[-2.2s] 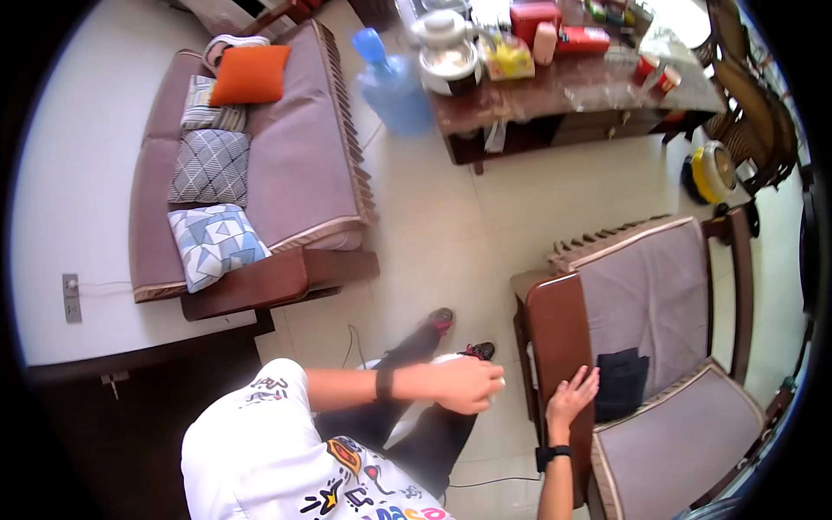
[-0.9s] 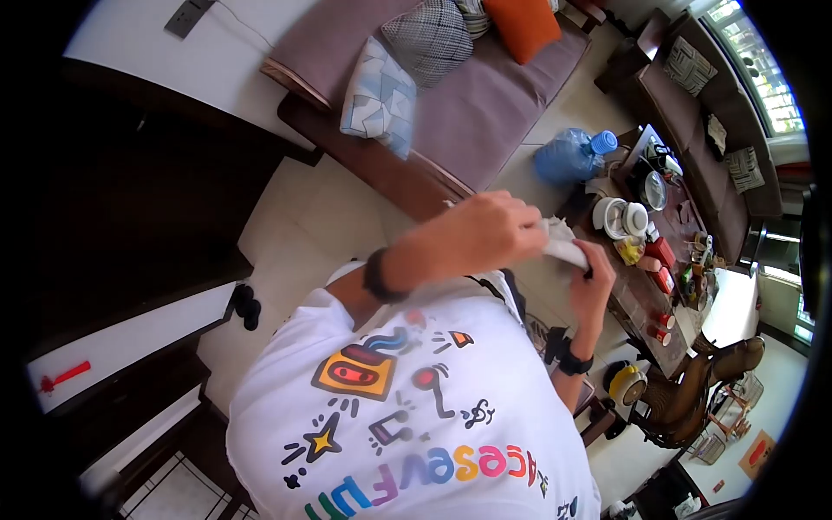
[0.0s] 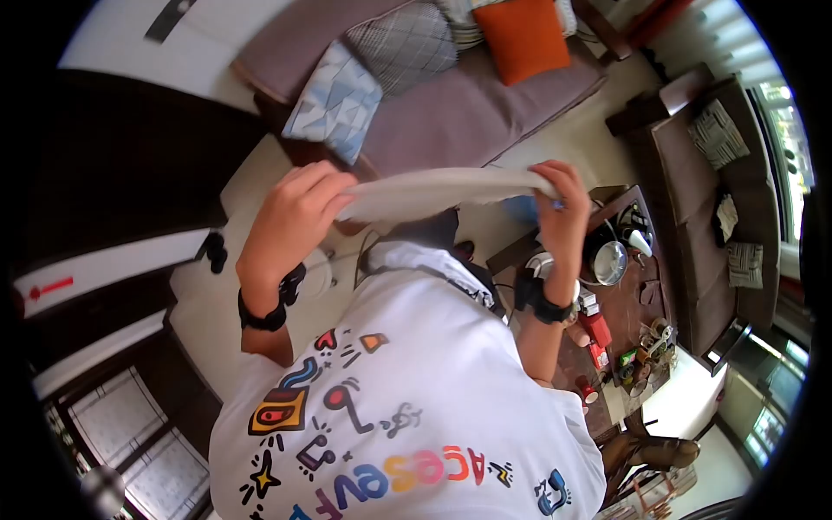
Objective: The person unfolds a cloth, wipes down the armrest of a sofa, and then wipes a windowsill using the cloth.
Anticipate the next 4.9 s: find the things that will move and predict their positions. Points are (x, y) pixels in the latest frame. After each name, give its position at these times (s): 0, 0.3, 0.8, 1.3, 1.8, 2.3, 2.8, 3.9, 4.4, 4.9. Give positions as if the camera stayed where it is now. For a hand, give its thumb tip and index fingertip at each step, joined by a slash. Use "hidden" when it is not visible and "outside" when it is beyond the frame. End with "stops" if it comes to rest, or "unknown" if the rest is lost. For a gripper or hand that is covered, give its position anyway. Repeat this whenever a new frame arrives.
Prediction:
off-white cleaning cloth: (439, 191) (473, 97) (524, 47) (477, 14) outside outside outside hidden outside hidden
left hand: (346, 197)/(349, 184) (392, 65)/(395, 55) (338, 152)/(342, 145) (425, 232)/(424, 233) (481, 190)/(480, 193) (590, 128)/(583, 136) (583, 136)/(572, 137) unknown
right hand: (538, 189)/(536, 170) (549, 136)/(546, 122) (566, 50)/(557, 37) outside outside outside outside unknown

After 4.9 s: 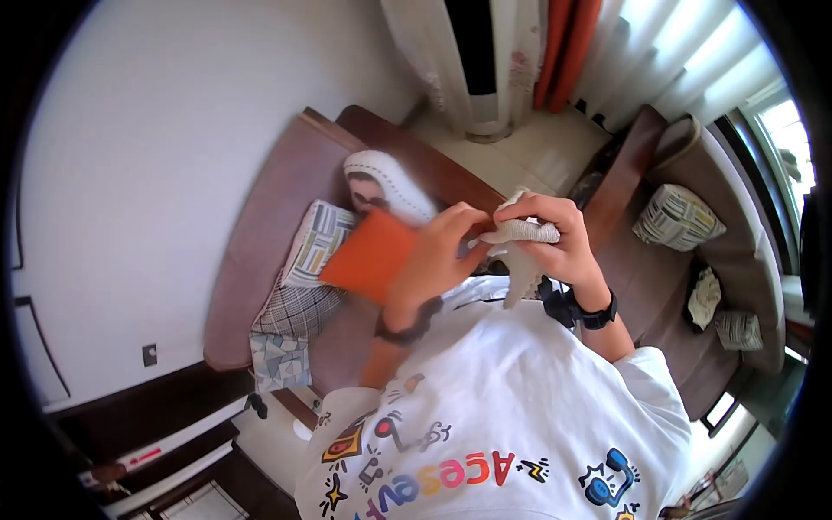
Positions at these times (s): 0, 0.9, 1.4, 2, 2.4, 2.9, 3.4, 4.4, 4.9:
off-white cleaning cloth: (520, 244) (397, 202) (426, 151) (463, 195) (459, 194) (482, 213) (479, 207) (430, 167) (413, 156)
left hand: (489, 246)/(490, 222) (341, 242)/(339, 239) (407, 207)/(398, 200) (456, 219)/(454, 217) (464, 214)/(461, 217) (491, 235)/(489, 240) (488, 227)/(484, 234) (436, 176)/(424, 181) (419, 165)/(406, 170)
right hand: (517, 239)/(500, 218) (473, 169)/(471, 159) (458, 90)/(446, 89) (468, 171)/(464, 166) (467, 192)/(457, 187) (493, 205)/(482, 202) (484, 201)/(478, 183) (437, 166)/(435, 148) (419, 154)/(417, 138)

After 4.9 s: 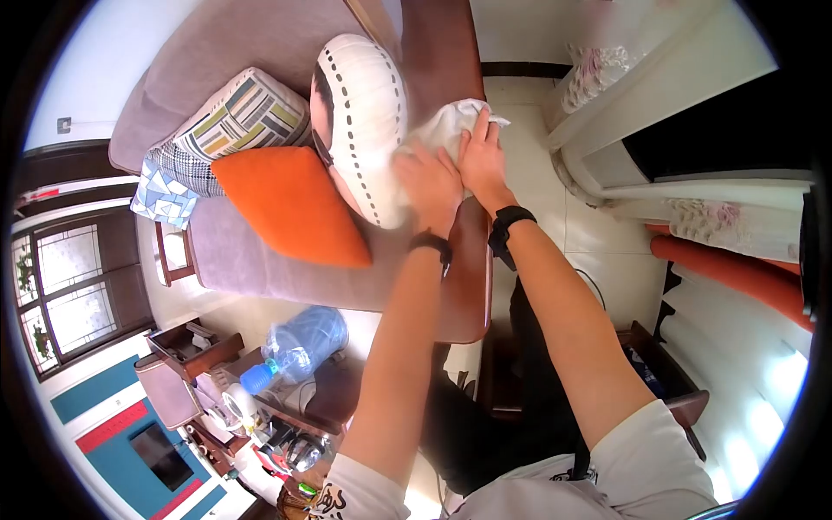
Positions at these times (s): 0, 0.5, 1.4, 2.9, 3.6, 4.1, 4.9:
off-white cleaning cloth: (449, 126) (445, 98) (445, 28) (444, 303) (442, 319) (440, 284) (450, 192)
left hand: (442, 150)/(411, 137) (433, 126)/(412, 125) (444, 50)/(430, 32) (208, 361)/(208, 335) (429, 346)/(417, 327) (435, 309)/(416, 292) (432, 204)/(410, 205)
right hand: (463, 133)/(487, 108) (457, 100)/(480, 75) (452, 36)/(469, 17) (456, 281)/(471, 253) (464, 304)/(491, 275) (453, 271)/(483, 253) (453, 194)/(482, 175)

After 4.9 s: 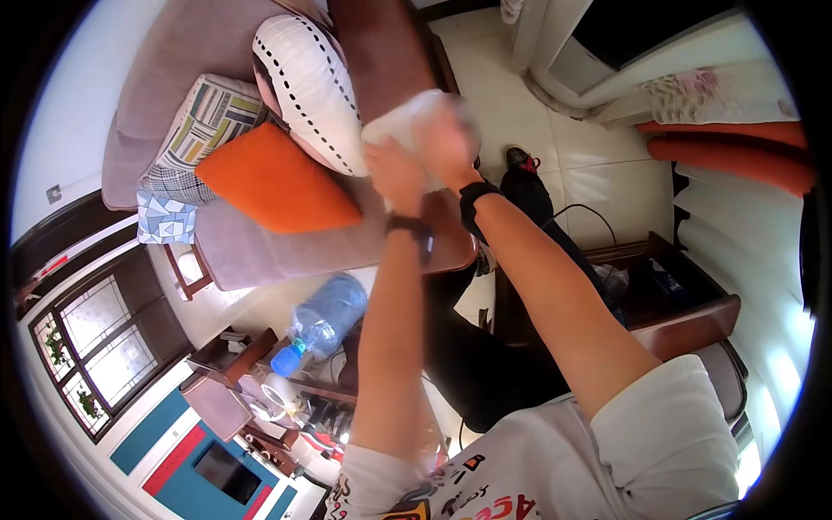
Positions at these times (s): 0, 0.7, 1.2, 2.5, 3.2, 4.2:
off-white cleaning cloth: (407, 123) (389, 75) (385, 59) (443, 238) (440, 200) (401, 94)
left hand: (389, 137)/(371, 145) (369, 82)/(354, 98) (364, 67)/(350, 85) (423, 252)/(402, 244) (436, 227)/(406, 210) (404, 115)/(378, 93)
right hand: (414, 126)/(437, 101) (397, 72)/(424, 47) (393, 53)/(425, 33) (450, 241)/(478, 215) (452, 199)/(474, 180) (421, 91)/(442, 81)

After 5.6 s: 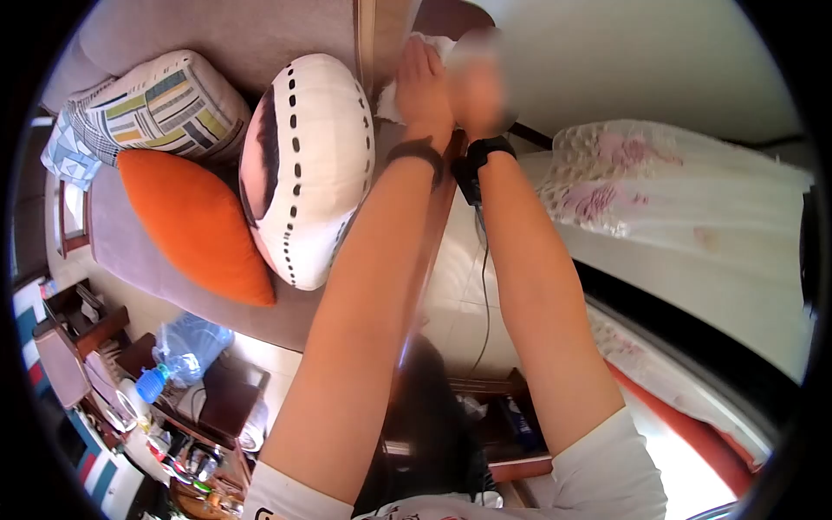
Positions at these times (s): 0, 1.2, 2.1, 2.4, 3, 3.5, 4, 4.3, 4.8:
off-white cleaning cloth: (439, 58) (456, 67) (392, 282) (424, 183) (455, 58) (478, 28) (458, 31) (435, 94) (364, 289)
left hand: (440, 70)/(424, 42) (447, 78)/(432, 49) (390, 301)/(380, 268) (415, 203)/(402, 166) (445, 73)/(431, 48) (459, 41)/(443, 25) (456, 50)/(433, 29) (434, 126)/(405, 104) (377, 316)/(345, 302)
right hand: (468, 63)/(482, 64) (477, 67)/(483, 80) (421, 277)/(428, 270) (443, 176)/(459, 173) (476, 58)/(484, 71) (490, 22)/(493, 40) (474, 26)/(489, 21) (446, 86)/(454, 61) (371, 278)/(364, 250)

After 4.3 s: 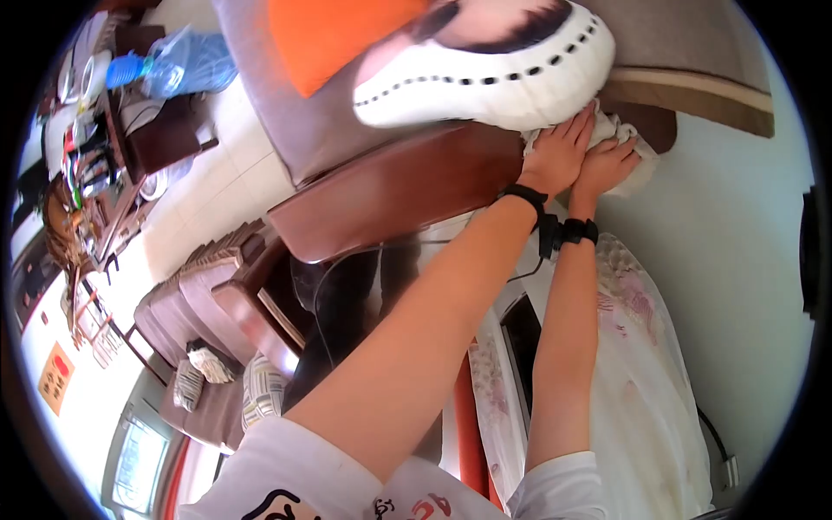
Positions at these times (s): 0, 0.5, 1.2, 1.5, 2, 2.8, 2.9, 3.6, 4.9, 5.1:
off-white cleaning cloth: (605, 134) (417, 172) (266, 260) (198, 348) (191, 444) (249, 458) (244, 455) (262, 446) (343, 417) (352, 429)
left hand: (582, 147)/(588, 115) (399, 199)/(391, 164) (274, 272)/(277, 262) (195, 358)/(199, 339) (194, 451)/(194, 441) (278, 465)/(283, 459) (278, 463)/(284, 459) (309, 463)/(308, 455) (333, 417)/(337, 425) (349, 429)/(351, 437)
right hand: (613, 138)/(634, 135) (432, 171)/(455, 150) (249, 248)/(241, 234) (177, 341)/(173, 324) (176, 438)/(173, 426) (203, 448)/(198, 441) (205, 448)/(200, 442) (222, 429)/(221, 427) (331, 402)/(330, 412) (350, 417)/(346, 425)

